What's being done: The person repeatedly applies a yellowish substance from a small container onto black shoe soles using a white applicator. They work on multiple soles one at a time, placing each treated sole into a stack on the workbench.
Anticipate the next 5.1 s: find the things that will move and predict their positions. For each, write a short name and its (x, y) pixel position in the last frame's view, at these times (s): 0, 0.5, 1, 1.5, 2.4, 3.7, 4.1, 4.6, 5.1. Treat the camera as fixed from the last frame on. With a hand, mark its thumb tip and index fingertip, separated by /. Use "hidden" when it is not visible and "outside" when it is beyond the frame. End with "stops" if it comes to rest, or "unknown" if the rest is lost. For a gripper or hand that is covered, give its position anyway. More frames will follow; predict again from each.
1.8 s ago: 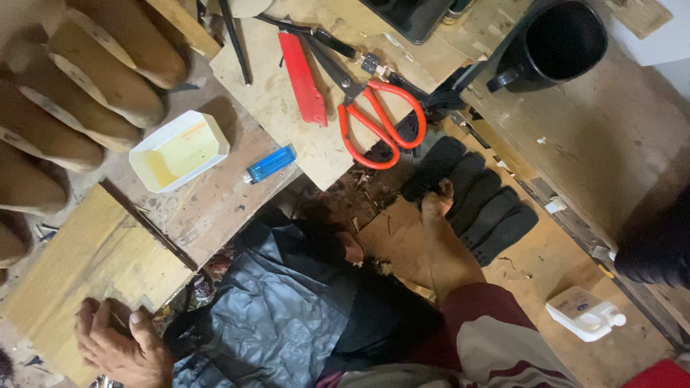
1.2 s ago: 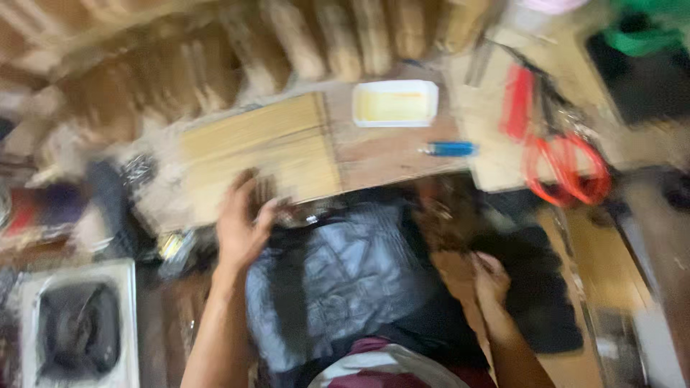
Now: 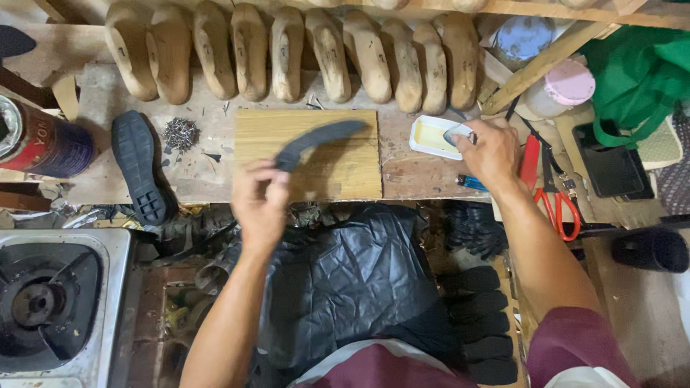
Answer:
small white applicator: (459, 135) (459, 137) (435, 126) (375, 106) (347, 158) (306, 185) (324, 190) (348, 154) (365, 105)
black shoe sole: (315, 138) (330, 154) (334, 154) (334, 154) (336, 152) (340, 144) (339, 149) stops
left hand: (284, 177)/(278, 174) (302, 205)/(287, 168) (308, 211)/(296, 177) (313, 210)/(299, 176) (316, 208)/(301, 176) (300, 203)/(290, 160) (300, 194)/(289, 158) (300, 192)/(286, 157) (300, 192)/(282, 155)
right hand: (453, 138)/(464, 130) (456, 142)/(463, 130) (431, 132)/(440, 121) (369, 110)/(371, 103) (353, 162)/(354, 156) (315, 188)/(308, 183) (353, 197)/(332, 195) (347, 156)/(346, 151) (368, 103)/(361, 95)

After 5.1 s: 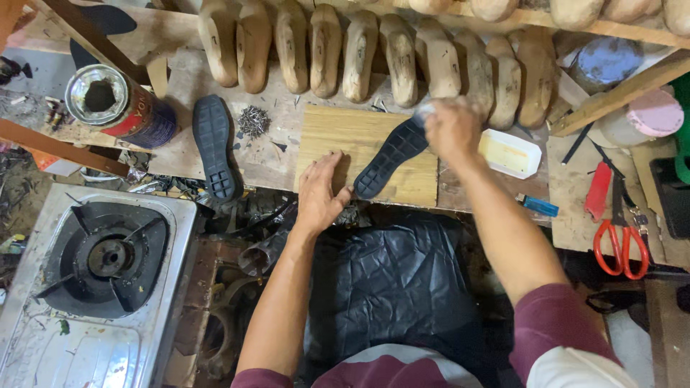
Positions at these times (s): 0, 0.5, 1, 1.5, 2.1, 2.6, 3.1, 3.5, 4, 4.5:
small white applicator: (426, 112) (404, 174) (425, 183) (454, 222) (500, 376) (519, 351) (517, 325) (515, 302) (513, 270) (518, 151)
black shoe sole: (392, 154) (393, 153) (398, 165) (423, 219) (504, 363) (506, 332) (499, 327) hidden hidden hidden
black shoe sole: (215, 147) (215, 147) (215, 147) (215, 147) hidden hidden hidden (202, 140) (209, 146) (382, 149)
left hand: (348, 190)/(337, 152) (346, 187)/(338, 152) (395, 216)/(376, 176) (329, 364)/(372, 321) (339, 342)/(365, 327) (295, 290)/(305, 280) (251, 240)/(256, 233) (208, 175)/(183, 165) (203, 176)/(193, 171) (356, 194)/(353, 180)
right hand: (429, 110)/(422, 103) (403, 177)/(409, 162) (408, 212)/(427, 187) (437, 271)/(465, 229) (482, 378)/(510, 364) (515, 337)/(540, 341) (464, 323)/(458, 320) (466, 310)/(467, 311) (508, 273)/(512, 266) (513, 152)/(526, 142)

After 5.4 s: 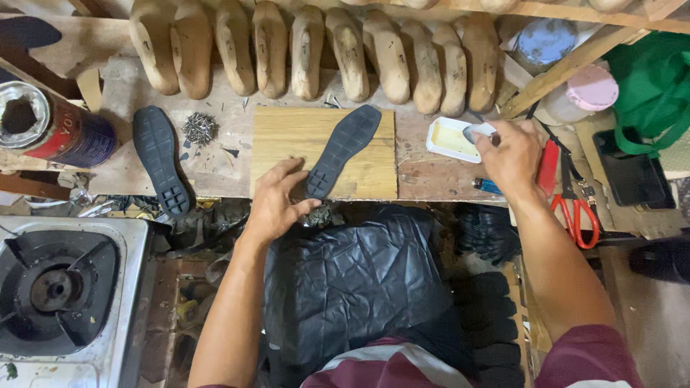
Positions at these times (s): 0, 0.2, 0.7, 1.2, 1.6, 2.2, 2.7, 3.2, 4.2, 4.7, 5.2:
small white applicator: (479, 133) (442, 125) (379, 108) (349, 136) (376, 130) (356, 134) (337, 160) (326, 170) (375, 132) (354, 134) (394, 91)
black shoe sole: (342, 150) (343, 151) (346, 150) (342, 155) (347, 151) (351, 148) (358, 143) (360, 144) (354, 145) (351, 148) (359, 144)
left hand: (317, 206)/(306, 172) (322, 208)/(309, 174) (325, 209)/(314, 173) (328, 209)/(318, 175) (327, 206)/(317, 172) (320, 195)/(314, 164) (324, 195)/(313, 160) (309, 191)/(305, 154) (316, 188)/(303, 153) stops
right hand: (472, 135)/(484, 124) (439, 132)/(445, 121) (377, 112)/(378, 105) (350, 139)/(351, 131) (374, 138)/(375, 130) (358, 143)/(357, 138) (344, 158)/(341, 156) (336, 174)/(328, 172) (377, 136)/(373, 130) (361, 132)/(354, 128) (387, 91)/(388, 82)

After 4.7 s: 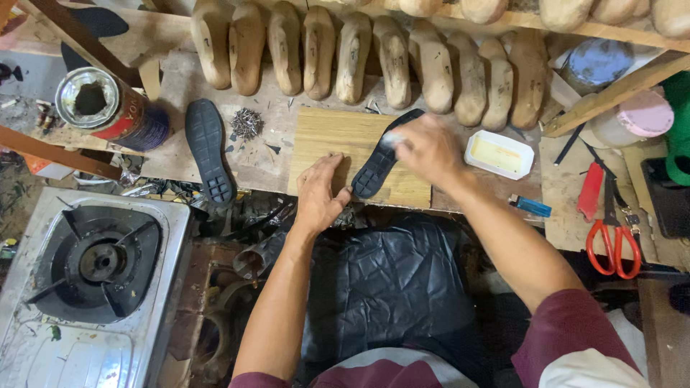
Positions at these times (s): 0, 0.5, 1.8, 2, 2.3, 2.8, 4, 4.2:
small white applicator: (390, 140) (435, 101) (371, 186) (389, 140) (417, 145) (424, 222) outside (532, 381)
black shoe sole: (385, 154) (393, 151) (381, 179) (376, 182) (384, 180) (389, 187) (506, 378) (513, 362)
left hand: (347, 192)/(338, 156) (348, 192)/(340, 157) (352, 234)/(332, 200) (349, 229)/(334, 202) (356, 231)/(341, 203) (383, 246)/(366, 212) (396, 278)/(403, 260) (390, 276)/(396, 261)
right hand: (398, 139)/(391, 135) (428, 101)/(429, 93) (375, 185)/(372, 179) (389, 138)/(384, 132) (421, 148)/(420, 140) (432, 225)/(433, 210) (502, 373)/(532, 377) (540, 370)/(553, 375)

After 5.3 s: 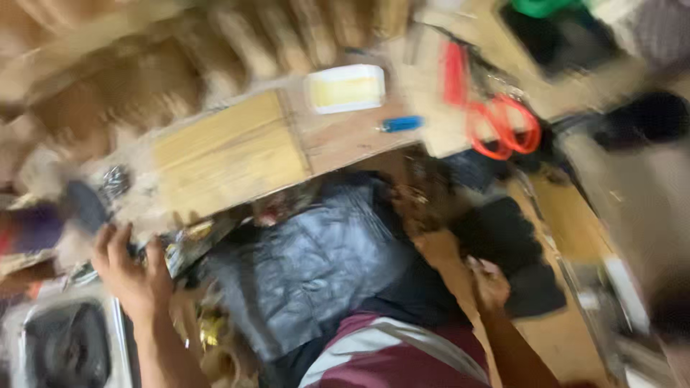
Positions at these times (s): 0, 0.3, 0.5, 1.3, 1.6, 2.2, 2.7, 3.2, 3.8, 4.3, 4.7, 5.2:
small white applicator: (485, 266) (472, 212) (451, 185) (382, 69) (383, 72) (393, 69) (301, 98) (271, 83) (284, 102) (265, 126) (258, 175) (243, 182)
black shoe sole: (95, 216) (112, 217) (114, 218) (230, 155) (248, 148) (254, 152) (261, 147) (262, 147) (261, 144) (261, 147) (264, 137) (267, 135)
left hand: (152, 243)/(126, 231) (164, 248)/(137, 245) (163, 247)/(137, 247) (233, 209)/(220, 200) (255, 205)/(245, 189) (261, 209)/(236, 185) (272, 207)/(249, 181) (278, 203)/(255, 177) (276, 199)/(254, 174) (278, 197)/(251, 170) (279, 197)/(239, 167) (267, 195)/(232, 165)
right hand: (470, 260)/(478, 257) (465, 214)/(472, 203) (447, 192)/(452, 182) (377, 71)/(378, 57) (380, 74)/(379, 59) (393, 75)/(395, 59) (299, 106)/(299, 92) (267, 90)/(265, 83) (278, 107)/(274, 102) (268, 119)/(262, 116) (263, 171)/(258, 167) (256, 178)/(244, 178)

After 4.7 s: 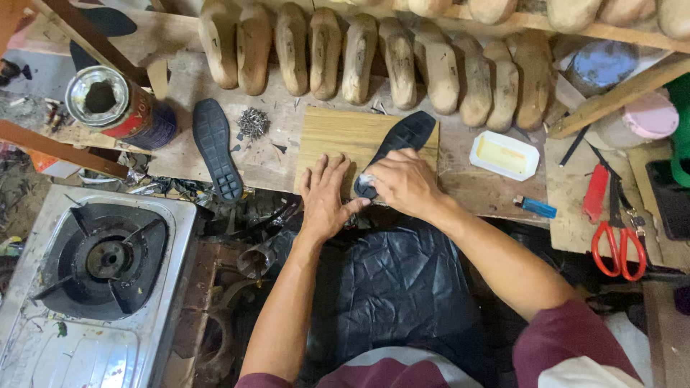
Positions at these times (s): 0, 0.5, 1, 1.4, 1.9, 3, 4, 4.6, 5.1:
small white applicator: (367, 179) (359, 179) (370, 192) (372, 196) (392, 178) (405, 136) (420, 219) (479, 261) outside
black shoe sole: (395, 151) (395, 150) (397, 152) (398, 153) (396, 155) (382, 181) (389, 183) (442, 243) (509, 383)
left hand: (366, 205)/(347, 162) (353, 197)/(340, 156) (356, 195)/(341, 154) (357, 196)/(342, 154) (358, 197)/(344, 157) (356, 229)/(350, 207) (373, 240)/(371, 220) (400, 269)/(400, 249) (386, 268)/(390, 252)
right hand: (374, 178)/(370, 172) (371, 182)/(362, 177) (389, 195)/(371, 192) (394, 201)/(377, 197) (405, 182)/(392, 177) (404, 144)/(400, 138) (432, 220)/(430, 206) (457, 303)/(486, 264) outside

